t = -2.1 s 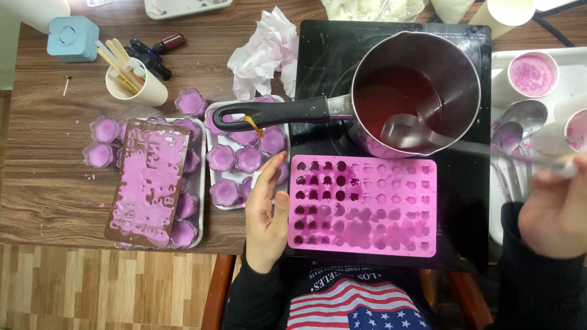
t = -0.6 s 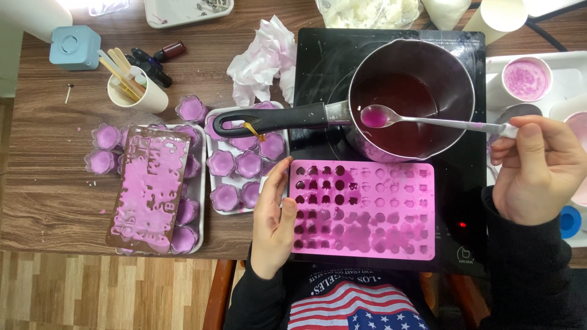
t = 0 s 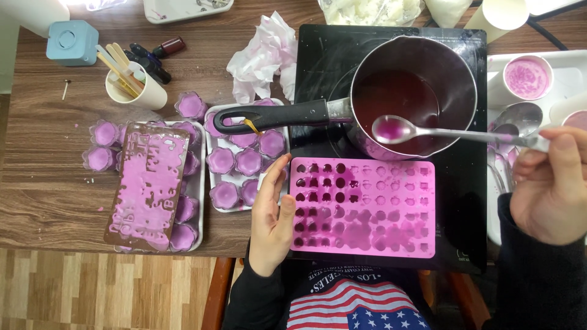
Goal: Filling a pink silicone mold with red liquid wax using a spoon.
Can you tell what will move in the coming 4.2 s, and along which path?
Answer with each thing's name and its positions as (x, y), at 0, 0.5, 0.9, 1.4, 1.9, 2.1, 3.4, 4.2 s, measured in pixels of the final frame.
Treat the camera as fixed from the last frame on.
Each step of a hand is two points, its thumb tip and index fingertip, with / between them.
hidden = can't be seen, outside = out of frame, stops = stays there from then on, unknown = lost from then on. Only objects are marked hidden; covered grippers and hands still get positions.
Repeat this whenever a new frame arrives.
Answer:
long metal spoon with white handle tip: (459, 135) (427, 182) (423, 182) (423, 182) (425, 177) (422, 183) (411, 193) (407, 198)
right hand: (565, 148)/(547, 152) (510, 178)/(498, 182) (500, 181)/(493, 183) (502, 181)/(495, 180) (506, 180)/(497, 182) (494, 188)/(495, 187) (474, 207)/(479, 207) (475, 212)/(481, 211)

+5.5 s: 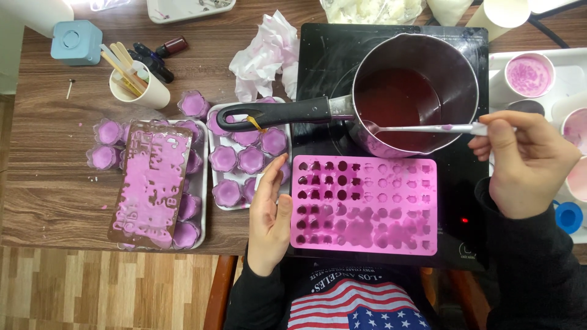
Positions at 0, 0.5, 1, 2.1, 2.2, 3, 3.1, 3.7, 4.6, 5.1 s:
long metal spoon with white handle tip: (427, 128) (459, 119) (435, 176) (430, 179) (433, 180) (477, 115) (464, 117) (450, 120) (417, 127) (422, 123)
right hand: (495, 120)/(486, 123) (564, 132)/(545, 137) (527, 171)/(514, 177) (512, 182)/(503, 182) (517, 184)/(507, 190) (577, 152)/(559, 150) (557, 146)/(537, 144) (504, 132)/(513, 122) (474, 124)/(471, 126) (505, 135)/(496, 136)

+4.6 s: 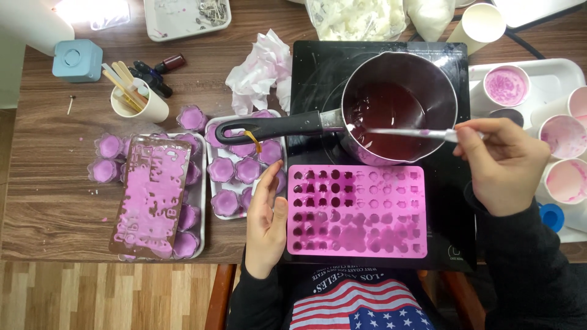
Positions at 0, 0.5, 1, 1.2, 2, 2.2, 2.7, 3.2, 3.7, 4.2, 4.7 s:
long metal spoon with white handle tip: (411, 133) (415, 129) (440, 133) (451, 153) (425, 204) (427, 203) (430, 206) (437, 206) (469, 134) (416, 129) (399, 118)
right hand: (464, 129)/(461, 131) (493, 139)/(485, 140) (528, 146)/(518, 157) (547, 178)/(537, 180) (497, 204)/(491, 206) (501, 204)/(498, 209) (509, 211)/(508, 212) (522, 213)/(521, 215) (571, 159)/(557, 164) (462, 132)/(465, 130) (423, 118)/(419, 110)

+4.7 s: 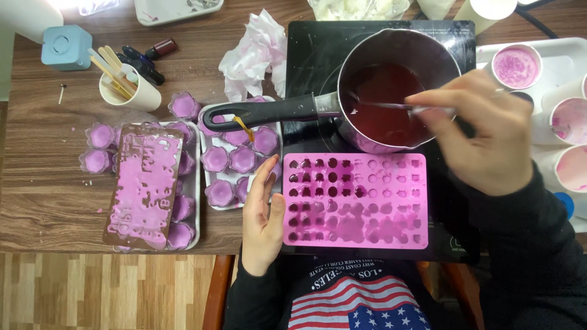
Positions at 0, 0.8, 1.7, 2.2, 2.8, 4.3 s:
long metal spoon with white handle tip: (396, 106) (419, 119) (445, 112) (448, 171) (432, 182) (469, 133)
right hand: (422, 106)/(418, 97) (474, 107)/(461, 113) (537, 117)/(520, 123) (541, 173)/(522, 175) (501, 183)/(486, 184) (570, 137)/(553, 145)

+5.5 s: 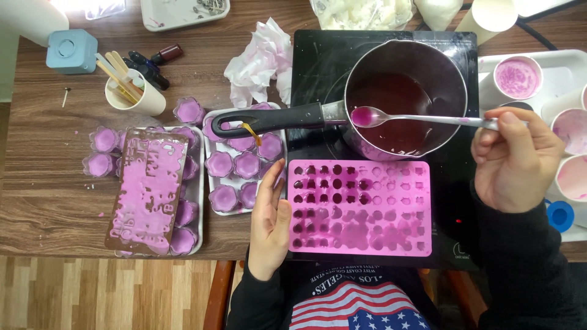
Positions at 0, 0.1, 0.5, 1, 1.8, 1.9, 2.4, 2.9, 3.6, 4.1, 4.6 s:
long metal spoon with white handle tip: (429, 119) (433, 119) (439, 119) (456, 159) (437, 183) (437, 183) (440, 185) (443, 187) (470, 124) (437, 133) (471, 170)
right hand: (506, 121)/(493, 127) (517, 116)/(499, 122) (523, 122)/(505, 129) (555, 160)/(537, 173) (504, 188)/(492, 191) (505, 188)/(491, 187) (509, 191)/(497, 194) (514, 191)/(500, 192) (570, 147)/(550, 153) (494, 154)/(493, 152) (573, 171)/(556, 186)

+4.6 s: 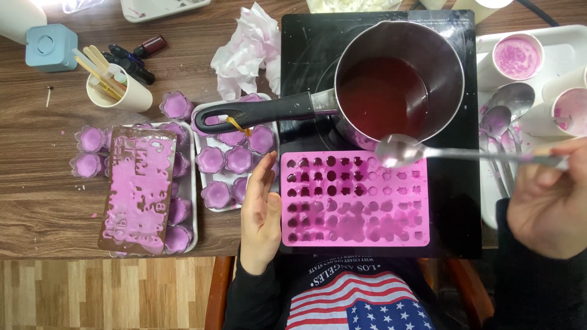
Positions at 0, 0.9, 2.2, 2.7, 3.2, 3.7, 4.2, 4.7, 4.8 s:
long metal spoon with white handle tip: (470, 154) (435, 188) (452, 190) (471, 106) (429, 115) (437, 113) (454, 118) (462, 176) (456, 180)
right hand: (577, 152)/(559, 168) (507, 189)/(491, 192) (531, 200)/(523, 195) (578, 123)/(552, 129) (485, 105)/(472, 112) (528, 105)/(504, 115) (554, 116)/(532, 129) (563, 175)/(544, 180) (548, 179)/(529, 183)

